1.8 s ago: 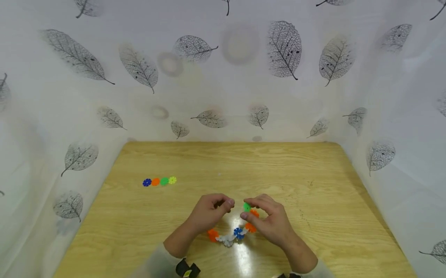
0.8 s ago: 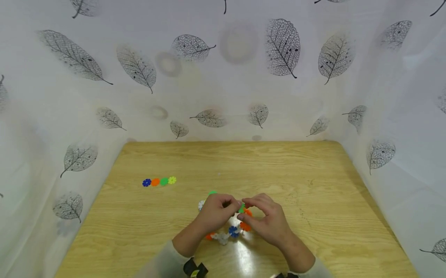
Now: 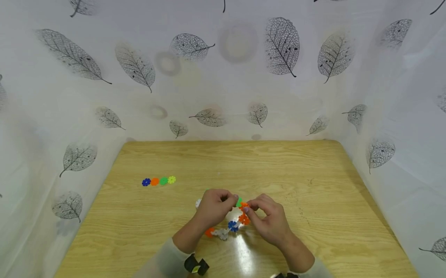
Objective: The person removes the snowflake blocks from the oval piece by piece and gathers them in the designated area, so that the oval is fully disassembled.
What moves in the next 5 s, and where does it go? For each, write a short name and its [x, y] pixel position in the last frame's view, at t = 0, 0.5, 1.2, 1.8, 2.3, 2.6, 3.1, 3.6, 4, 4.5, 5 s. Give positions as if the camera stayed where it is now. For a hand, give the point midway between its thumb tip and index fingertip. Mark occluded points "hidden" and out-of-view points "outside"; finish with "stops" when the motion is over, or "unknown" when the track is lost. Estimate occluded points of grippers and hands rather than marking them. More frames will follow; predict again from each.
green snowflake block: [238, 202] [230, 193] [210, 183] [190, 185] [180, 188] [173, 188] [171, 188] stops
left hand: [236, 203] [225, 194] [207, 184] [187, 186] [174, 187] [168, 188] [165, 189] [164, 188] [170, 184] [202, 192] [237, 203]

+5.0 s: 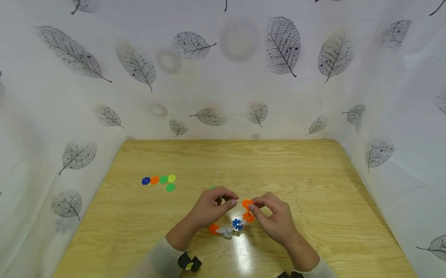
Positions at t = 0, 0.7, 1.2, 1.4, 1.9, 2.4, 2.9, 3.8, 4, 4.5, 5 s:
orange snowflake block: [247, 203] [246, 203] [242, 201] [241, 201] [240, 198] [225, 188] [211, 179] [167, 185] [162, 188] stops
right hand: [250, 208] [240, 211] [239, 210] [239, 211] [239, 209] [241, 208] [246, 209] stops

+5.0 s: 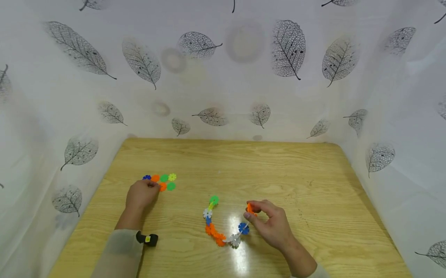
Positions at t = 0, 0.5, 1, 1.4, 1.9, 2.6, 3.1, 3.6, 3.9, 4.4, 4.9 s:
orange snowflake block: [249, 208] [250, 208] [249, 210] [246, 211] [245, 212] [240, 206] [240, 203] [207, 178] [189, 174] [157, 182] [153, 188]
blue snowflake block: [244, 229] [245, 228] [244, 229] [242, 230] [240, 231] [239, 224] [240, 221] [243, 223] [248, 220] stops
left hand: [156, 187] [157, 185] [190, 188] [229, 207] [242, 215] [237, 207] [235, 203] [207, 181] [186, 176] [153, 182] [146, 188]

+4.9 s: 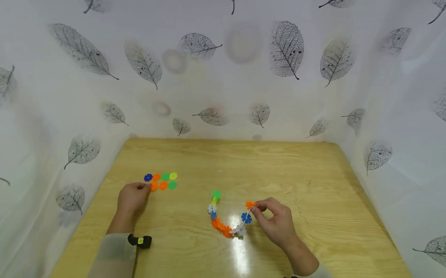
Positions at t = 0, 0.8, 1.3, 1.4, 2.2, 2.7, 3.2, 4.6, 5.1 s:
orange snowflake block: [250, 205] [249, 205] [251, 204] [251, 203] [250, 203] [250, 201] [247, 201] [160, 183] [147, 188]
left hand: [148, 187] [148, 187] [165, 182] [176, 182] [245, 200] [247, 201] [243, 199] [157, 181] [142, 186]
right hand: [252, 210] [250, 211] [251, 208] [251, 208] [251, 206] [246, 207] [241, 209] [245, 209] [245, 210]

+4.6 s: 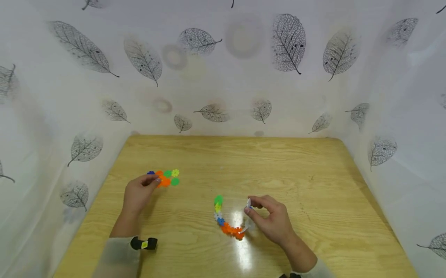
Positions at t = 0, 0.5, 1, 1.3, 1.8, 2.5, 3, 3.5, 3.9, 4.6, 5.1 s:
orange snowflake block: [161, 181] [149, 185] stops
white snowflake block: [249, 203] [249, 203] [248, 204] [249, 204] [249, 203] [247, 203] [244, 203] [241, 203] [240, 203] [238, 199] [211, 177]
left hand: [159, 178] [144, 183] [143, 184] [142, 184] [145, 181] [201, 191] [234, 204] [240, 209] [239, 207] [234, 204] [207, 180]

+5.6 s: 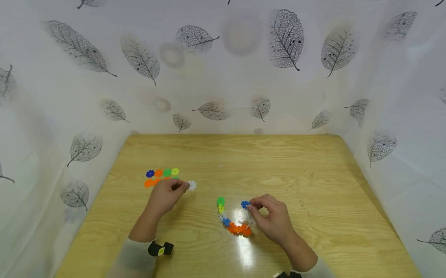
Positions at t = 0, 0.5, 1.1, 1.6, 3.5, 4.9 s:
white snowflake block: [192, 185] [175, 189] stops
blue snowflake block: [245, 205] [245, 204] [245, 204] [245, 204] [233, 189] [164, 191]
left hand: [188, 186] [171, 190] [169, 190] [173, 190] [228, 188] [159, 190]

